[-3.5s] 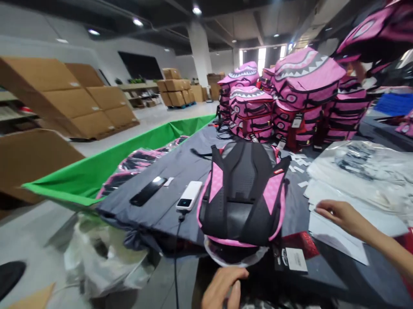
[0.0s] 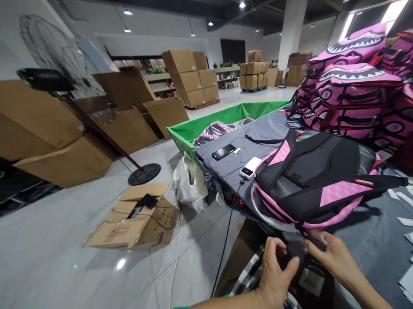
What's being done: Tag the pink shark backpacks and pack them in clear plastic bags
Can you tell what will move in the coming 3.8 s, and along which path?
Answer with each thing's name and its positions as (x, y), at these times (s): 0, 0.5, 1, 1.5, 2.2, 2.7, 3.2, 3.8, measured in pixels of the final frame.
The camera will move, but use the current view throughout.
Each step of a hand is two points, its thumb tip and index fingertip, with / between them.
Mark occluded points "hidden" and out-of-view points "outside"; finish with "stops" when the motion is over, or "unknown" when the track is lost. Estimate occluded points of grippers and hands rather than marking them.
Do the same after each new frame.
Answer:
left hand: (301, 259)/(292, 248) (295, 240)/(288, 231) (296, 233)/(290, 233) (297, 235)/(289, 235) (299, 234)/(301, 240) (301, 234)/(302, 240) (307, 232)/(306, 243) (304, 236)/(304, 233)
right hand: (304, 240)/(305, 243) (317, 239)/(313, 239) (306, 237)/(299, 232) (305, 253)/(296, 244) (305, 231)/(306, 229) (302, 236)/(300, 234) (303, 247)/(297, 234) (304, 238)/(303, 238)

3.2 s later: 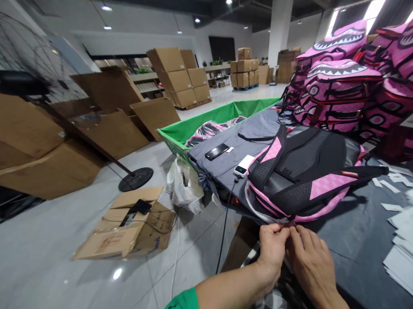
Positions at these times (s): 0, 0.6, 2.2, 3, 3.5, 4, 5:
left hand: (298, 224)/(298, 234) (295, 228)/(296, 226) (299, 223)/(294, 226) (296, 226)/(297, 225) (294, 225)/(289, 224) (296, 224)/(291, 219) (270, 216)/(270, 223)
right hand: (295, 239)/(290, 227) (296, 230)/(295, 230) outside (307, 226)/(307, 233) (299, 229)/(291, 226) (301, 226)/(295, 240) (293, 222)/(290, 222)

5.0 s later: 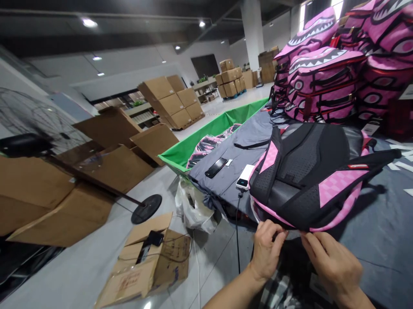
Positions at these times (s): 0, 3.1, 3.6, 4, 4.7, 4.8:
pink and black shark backpack: (310, 179) (315, 164) (335, 176) (341, 180) (337, 174) (339, 174)
left hand: (282, 231)/(284, 239) (259, 134)/(262, 142) (293, 107)/(291, 119) (314, 133)/(313, 135) (383, 158)/(377, 158) (374, 160)/(370, 161)
right hand: (308, 236)/(306, 235) (274, 143)/(265, 141) (308, 162)/(296, 166) (359, 199)/(357, 202) (393, 139)/(407, 138) (390, 147)/(403, 146)

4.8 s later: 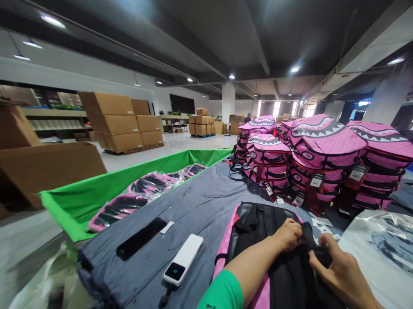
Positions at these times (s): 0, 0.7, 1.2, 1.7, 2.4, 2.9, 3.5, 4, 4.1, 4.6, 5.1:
pink and black shark backpack: (281, 264) (296, 296) (275, 272) (268, 247) (268, 277) (275, 304) (274, 292) (272, 277) (273, 292) (275, 291) (277, 294)
left hand: (304, 240)/(301, 242) (302, 228)/(309, 218) outside (247, 195)/(244, 199) (254, 239)/(251, 227) (260, 229)/(254, 221) (288, 260)/(274, 235) (280, 250)/(272, 231) (277, 246)/(271, 231) outside outside/(285, 295)
right hand: (310, 248)/(317, 246) (326, 222)/(319, 212) (278, 219)/(279, 210) (277, 218)/(279, 208) (278, 241)/(278, 227) (271, 229)/(274, 224) (277, 221)/(275, 216) unknown

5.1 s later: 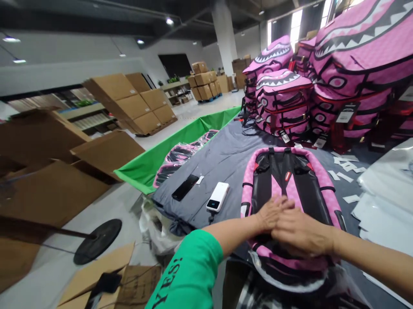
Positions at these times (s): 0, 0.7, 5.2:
pink and black shark backpack: (290, 210) (290, 219) (268, 217)
left hand: (293, 222)/(298, 211) (296, 236)/(300, 212) (257, 206)/(258, 195)
right hand: (281, 235)/(275, 232) (280, 246)/(274, 245) unknown

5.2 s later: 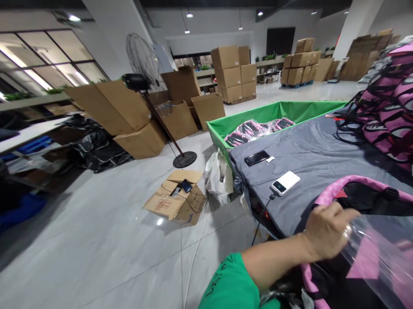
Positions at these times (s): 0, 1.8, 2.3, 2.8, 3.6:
pink and black shark backpack: (365, 249) outside (386, 287) (412, 264) outside
clear plastic bag: (381, 257) outside (391, 285) (410, 281) (382, 261)
left hand: (352, 227)/(358, 218) (286, 214)/(286, 205) (302, 229)/(299, 224) (317, 245)/(311, 245) outside

